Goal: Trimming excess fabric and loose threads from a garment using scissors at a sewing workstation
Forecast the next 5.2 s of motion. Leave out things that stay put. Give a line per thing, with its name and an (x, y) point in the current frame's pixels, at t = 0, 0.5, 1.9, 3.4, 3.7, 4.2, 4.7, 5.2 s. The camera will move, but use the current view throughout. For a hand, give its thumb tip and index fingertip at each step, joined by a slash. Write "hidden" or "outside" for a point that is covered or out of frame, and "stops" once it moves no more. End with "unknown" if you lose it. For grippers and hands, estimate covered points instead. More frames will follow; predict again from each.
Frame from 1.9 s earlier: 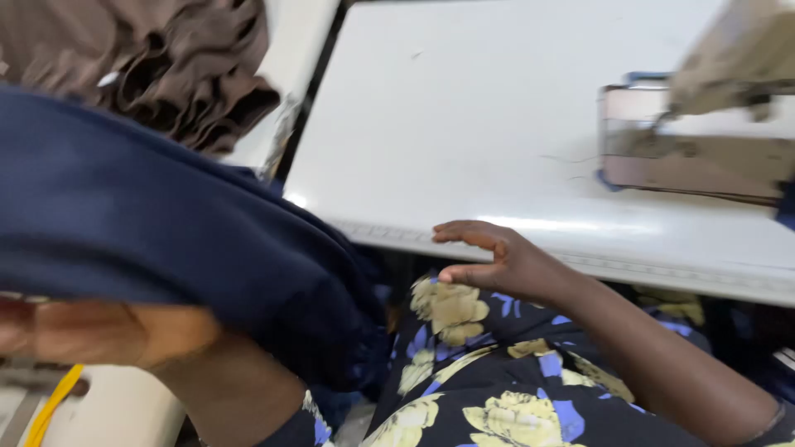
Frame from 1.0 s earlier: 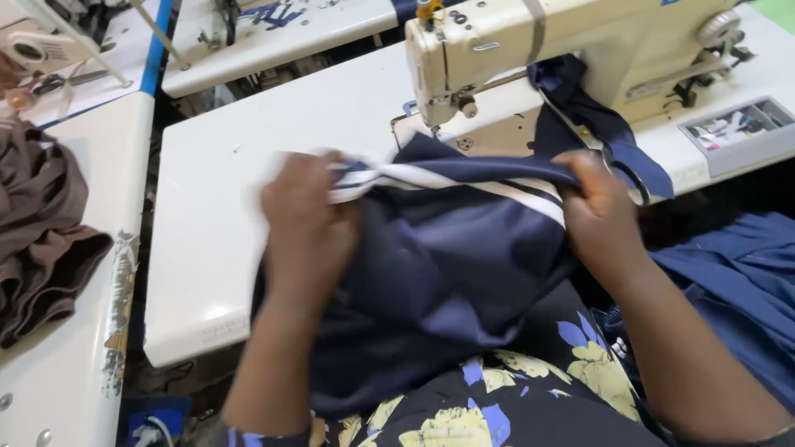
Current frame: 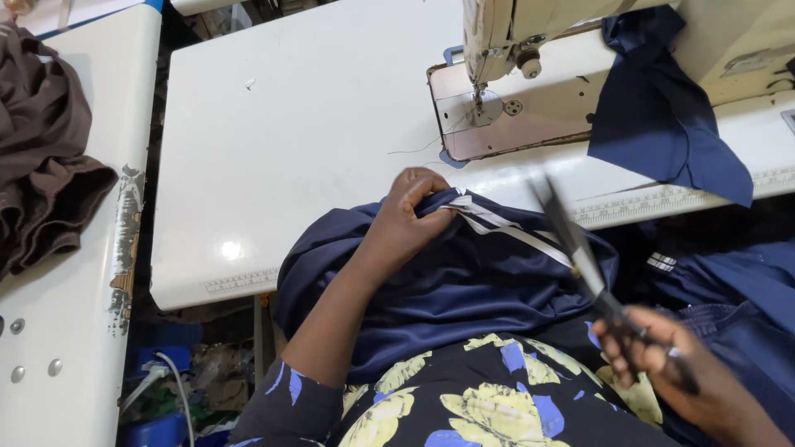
navy garment with white stripes: (441, 279) (439, 291) (430, 291) (418, 294) (416, 295) (421, 285) (425, 275) (417, 257)
black-handled tailor scissors: (596, 286) (515, 282) (549, 283) (525, 316) (522, 311) (516, 277) (663, 114) (667, 115)
left hand: (450, 212)/(449, 198) (456, 242)/(455, 223) (435, 282)/(425, 251) (392, 243)/(381, 243) (372, 248)/(392, 228) (388, 243)/(379, 238) (378, 172)/(368, 192) (372, 170)/(366, 186)
right hand: (644, 356)/(593, 335) (551, 345)/(521, 332) (567, 365)/(574, 345) (557, 386)/(558, 368) (554, 379)/(561, 362) (525, 340)/(537, 335) (652, 165)/(660, 151) (428, 189)/(418, 163)

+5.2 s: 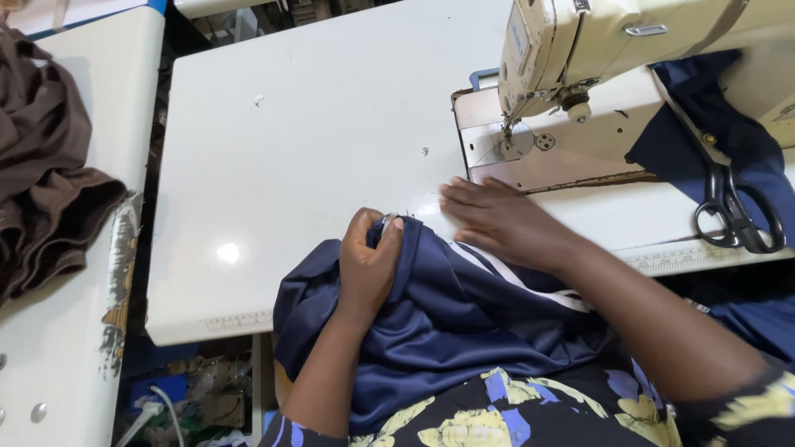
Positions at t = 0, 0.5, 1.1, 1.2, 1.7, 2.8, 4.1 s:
navy garment with white stripes: (441, 317) (444, 311) (437, 309) (438, 311) (419, 325) (423, 378) (414, 362)
left hand: (394, 218)/(387, 234) (392, 218)/(386, 232) (392, 220)/(386, 234) (390, 220)/(384, 234) (391, 223)/(385, 235) (421, 272)/(424, 279) (307, 293)/(302, 289)
right hand: (455, 239)/(443, 209) (523, 156)/(544, 144) (522, 149)/(534, 132) (506, 146)/(525, 139) (419, 222)/(427, 182) (536, 331)/(525, 290) (527, 336)/(512, 282)

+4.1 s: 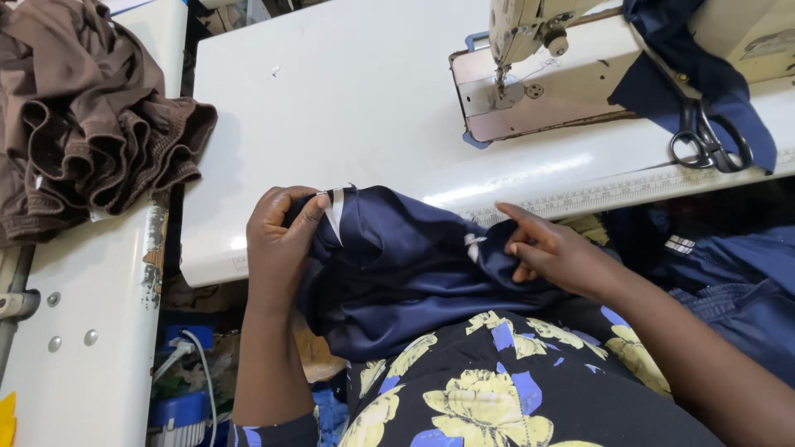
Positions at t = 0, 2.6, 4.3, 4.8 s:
navy garment with white stripes: (416, 267) (305, 285) (404, 164) (416, 245)
left hand: (324, 196)/(319, 197) outside outside (480, 188)/(463, 140)
right hand: (515, 248)/(502, 207) (568, 358)/(550, 330) (677, 72)/(720, 152) (541, 145)/(556, 128)

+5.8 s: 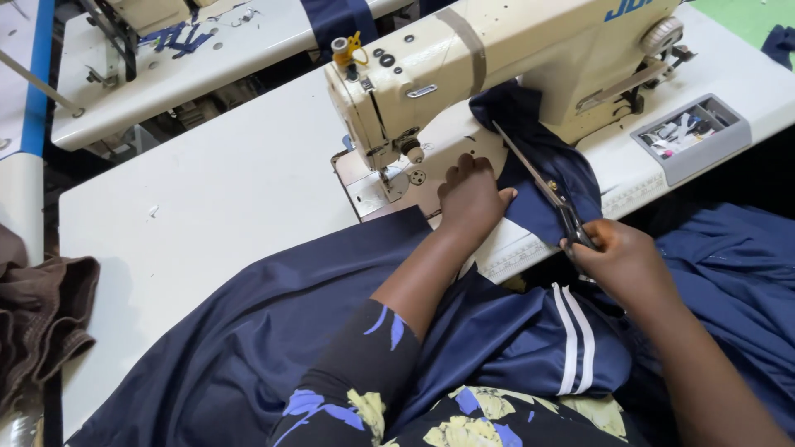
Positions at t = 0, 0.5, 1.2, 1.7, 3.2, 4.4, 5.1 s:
navy garment with white stripes: (348, 329) (348, 329) (348, 329) (348, 329) (322, 357) (330, 346) (337, 340)
black-handled tailor scissors: (555, 199) (587, 182) (552, 156) stops
small navy fabric piece: (540, 168) (481, 221) outside (350, 377) (410, 291) (384, 272) (390, 264)
left hand: (512, 190)/(487, 181) (438, 214)/(433, 217) outside (308, 256)/(310, 245) (393, 223)/(378, 211) (391, 232)/(395, 214) (390, 229)/(397, 209)
right hand: (567, 248)/(581, 253) (598, 228)/(613, 237) (467, 370)/(462, 350) (425, 425)/(445, 406) (413, 244)/(410, 233) (506, 153)/(502, 157) unknown

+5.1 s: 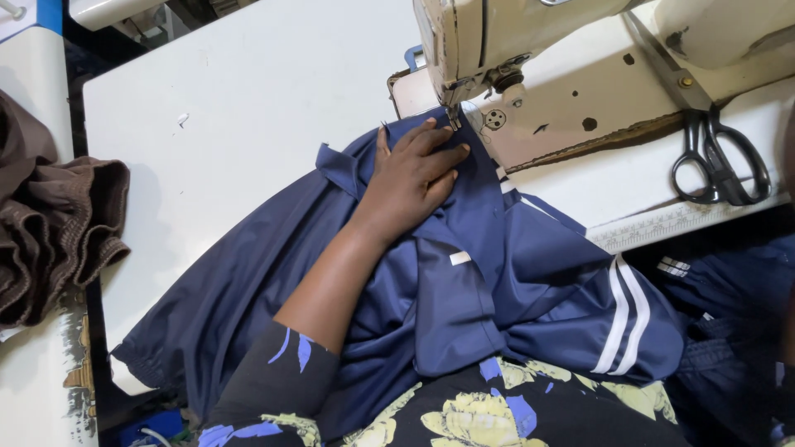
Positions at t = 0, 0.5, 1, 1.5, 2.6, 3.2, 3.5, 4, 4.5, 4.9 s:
navy garment with white stripes: (373, 286) (391, 340) (383, 388) (378, 386) outside hidden hidden hidden outside outside
small navy fabric piece: (453, 223) (440, 218) (409, 240) (403, 293) (423, 279) (397, 378) (351, 445) outside outside outside
left hand: (456, 177)/(468, 153) (501, 243)/(500, 238) (386, 363)/(391, 347) (382, 406)/(392, 337) (453, 394)/(435, 361) outside outside outside outside outside

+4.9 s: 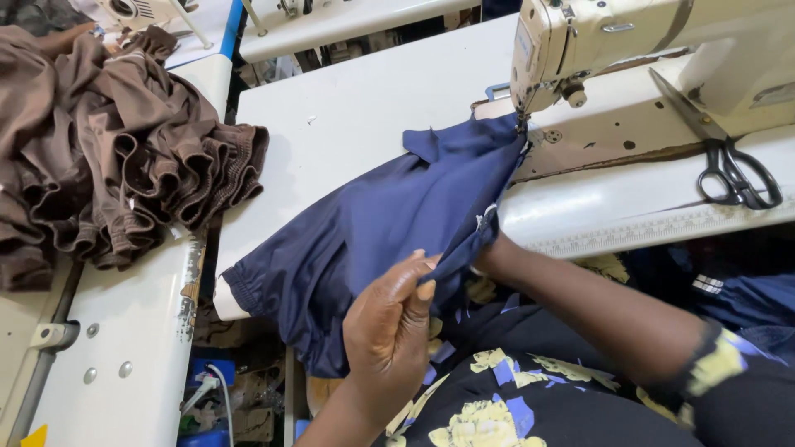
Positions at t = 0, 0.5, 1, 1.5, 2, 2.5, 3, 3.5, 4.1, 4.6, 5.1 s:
navy garment with white stripes: (354, 248) (355, 207) (340, 173) (349, 169) (370, 175) (389, 195) (387, 198) (385, 172) (401, 179) (396, 187) (378, 174)
small navy fabric piece: (441, 192) (430, 160) (416, 134) (426, 141) (464, 158) (503, 158) (500, 149) (481, 105) (503, 137) (500, 131) (479, 98)
left hand: (429, 291)/(432, 267) (347, 244)/(347, 228) (312, 214)/(314, 207) (316, 188)/(328, 191) (398, 218)/(418, 231) (537, 194)/(542, 189) (533, 197)/(533, 190) (515, 140)/(523, 127) (519, 238)/(531, 224) (537, 196)/(537, 191) (517, 160)/(521, 151)
right hand: (472, 307)/(451, 284) (425, 299)/(426, 273) (379, 267)/(375, 258) (505, 170)/(492, 172) (527, 184)/(525, 180) (547, 246)/(537, 228) (551, 218)/(542, 208) (550, 163)/(539, 162) (541, 191)/(529, 183) (554, 217)/(547, 207) (547, 175)/(540, 168)

